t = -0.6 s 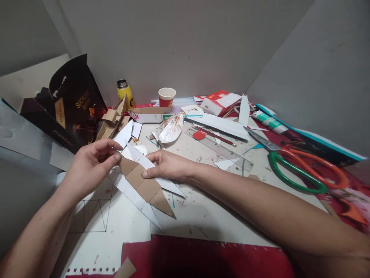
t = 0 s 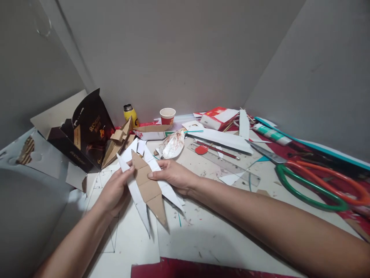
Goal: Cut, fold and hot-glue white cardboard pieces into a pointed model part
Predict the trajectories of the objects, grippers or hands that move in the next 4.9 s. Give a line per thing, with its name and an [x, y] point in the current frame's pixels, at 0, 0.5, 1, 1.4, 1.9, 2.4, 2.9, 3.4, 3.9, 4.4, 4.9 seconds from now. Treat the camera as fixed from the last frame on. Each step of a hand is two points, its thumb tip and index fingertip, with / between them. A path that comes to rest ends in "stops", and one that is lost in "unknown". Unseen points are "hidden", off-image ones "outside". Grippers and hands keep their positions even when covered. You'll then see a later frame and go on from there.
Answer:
brown leaf-shaped cardboard piece: [149, 187] [147, 201] [147, 202] [146, 195] [153, 189] [159, 187] [202, 151] [206, 157] [210, 164] stops
white three-panel cardboard hull: [141, 190] [140, 205] [140, 211] [140, 203] [141, 196] [150, 190] [150, 190] [150, 190] [144, 196] [141, 199] [137, 195]
white and teal leaf-shaped cardboard piece: [129, 150] [129, 150] [129, 150] [129, 150] [129, 150] [130, 154] [122, 158] [160, 167] [154, 191] [151, 192] [144, 187]
left hand: [136, 166]/[138, 159] [140, 174]/[137, 162] [139, 172]/[136, 164] [136, 168]/[134, 161] [127, 162]/[131, 162] [131, 159]/[128, 154] [123, 149]/[128, 156] [138, 166]/[135, 174] [133, 171]/[130, 172] [142, 168]/[144, 166] [136, 164]/[138, 160]
right hand: [147, 178]/[144, 172] [147, 186]/[139, 167] [146, 186]/[140, 162] [146, 182]/[139, 160] [149, 190]/[138, 167] [156, 178]/[151, 177] [192, 138]/[185, 134] [159, 155]/[156, 159] [153, 176]/[147, 173] [151, 176]/[145, 171] [150, 168]/[151, 154]

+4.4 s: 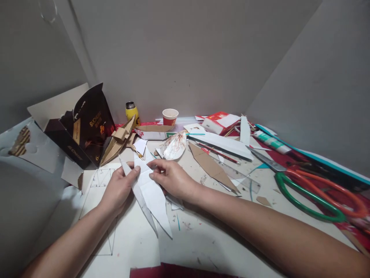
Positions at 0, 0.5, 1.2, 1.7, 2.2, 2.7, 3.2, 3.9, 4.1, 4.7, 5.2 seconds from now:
white three-panel cardboard hull: [142, 199] [137, 196] [141, 197] [144, 197] [157, 204] [158, 204] [150, 200] [150, 201] [150, 201] [151, 194] [150, 198]
white and teal leaf-shaped cardboard piece: [153, 193] [146, 188] [147, 192] [145, 195] [156, 206] [158, 206] [151, 200] [151, 200] [150, 199] [151, 192] [152, 197]
left hand: [143, 167]/[144, 166] [138, 163]/[138, 159] [140, 166]/[139, 164] [140, 166]/[140, 158] [153, 173]/[151, 167] [153, 173]/[153, 171] [145, 167]/[144, 167] [144, 168]/[145, 170] [143, 168]/[144, 170] [138, 166]/[138, 168] [140, 168]/[141, 169]
right hand: [151, 176]/[145, 171] [152, 168]/[153, 154] [149, 187]/[142, 180] [150, 188]/[143, 177] [148, 168]/[149, 165] [150, 167]/[151, 165] [150, 175]/[146, 173] [153, 180]/[148, 181] [154, 178]/[149, 181] [159, 165]/[155, 167] [153, 176]/[152, 179]

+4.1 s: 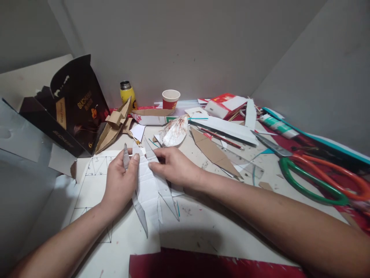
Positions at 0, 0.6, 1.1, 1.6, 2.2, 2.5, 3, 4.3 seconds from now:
left hand: [139, 155]/[141, 157] [134, 153]/[134, 155] [137, 155]/[137, 156] [143, 157]/[143, 161] [140, 155]/[142, 153] [139, 156]/[138, 146] [139, 158]/[141, 149] [144, 137]/[148, 134]
right hand: [152, 165]/[147, 168] [157, 151]/[153, 154] [151, 163]/[150, 167] [152, 169]/[152, 173] [150, 166]/[145, 158] [148, 170]/[143, 145] [148, 167]/[145, 146] [153, 161]/[149, 138]

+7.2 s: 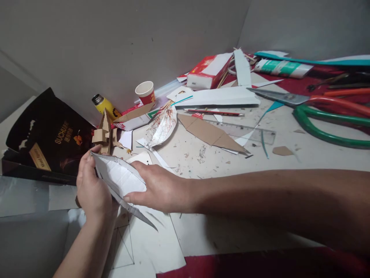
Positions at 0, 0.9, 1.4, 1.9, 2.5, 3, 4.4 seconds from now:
white three-panel cardboard hull: [121, 182] [121, 182] [107, 159] [52, 167] [76, 180] [126, 221] [140, 204]
white and teal leaf-shaped cardboard piece: [123, 177] [121, 178] [103, 161] [63, 170] [85, 180] [130, 217] [141, 202]
right hand: [126, 199]/[129, 176] [133, 199]/[129, 167] [122, 161]/[121, 138] [112, 104]/[103, 90] [134, 125]/[135, 120] [135, 164]/[108, 163] [127, 159]/[122, 160]

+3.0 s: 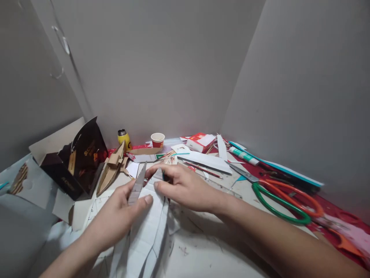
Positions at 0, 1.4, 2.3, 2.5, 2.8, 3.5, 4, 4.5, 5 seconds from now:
white three-panel cardboard hull: [146, 222] [149, 219] [154, 221] [155, 223] [158, 222] [162, 223] [160, 222] [163, 226] [165, 227]
white and teal leaf-shaped cardboard piece: [149, 220] [150, 218] [155, 219] [157, 222] [159, 221] [162, 221] [160, 222] [162, 225] [164, 226]
left hand: [150, 194]/[150, 180] [146, 183]/[148, 175] [150, 188]/[149, 173] [152, 190]/[151, 174] [154, 190]/[154, 180] [156, 190]/[154, 174] [157, 189]/[152, 173] [156, 192]/[151, 173] [158, 196]/[153, 177]
right hand: [161, 184]/[145, 178] [148, 181]/[143, 180] [154, 175]/[143, 178] [155, 177]/[150, 186] [157, 176]/[147, 180] [155, 174]/[147, 179] [156, 174]/[154, 183] [157, 174]/[155, 184] [157, 175]/[150, 183]

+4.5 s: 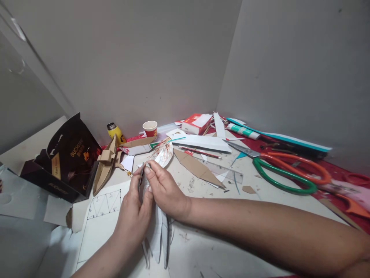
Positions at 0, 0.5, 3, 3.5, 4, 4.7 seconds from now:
white three-panel cardboard hull: [157, 220] [160, 221] [191, 214] [185, 209] [191, 210] [195, 215]
white and teal leaf-shaped cardboard piece: [156, 219] [158, 220] [190, 212] [183, 207] [189, 208] [193, 214]
right hand: [145, 167]/[144, 178] [145, 168]/[139, 177] [193, 161]/[185, 168] [181, 165]/[172, 154] [182, 164]/[174, 161] [185, 159]/[173, 159]

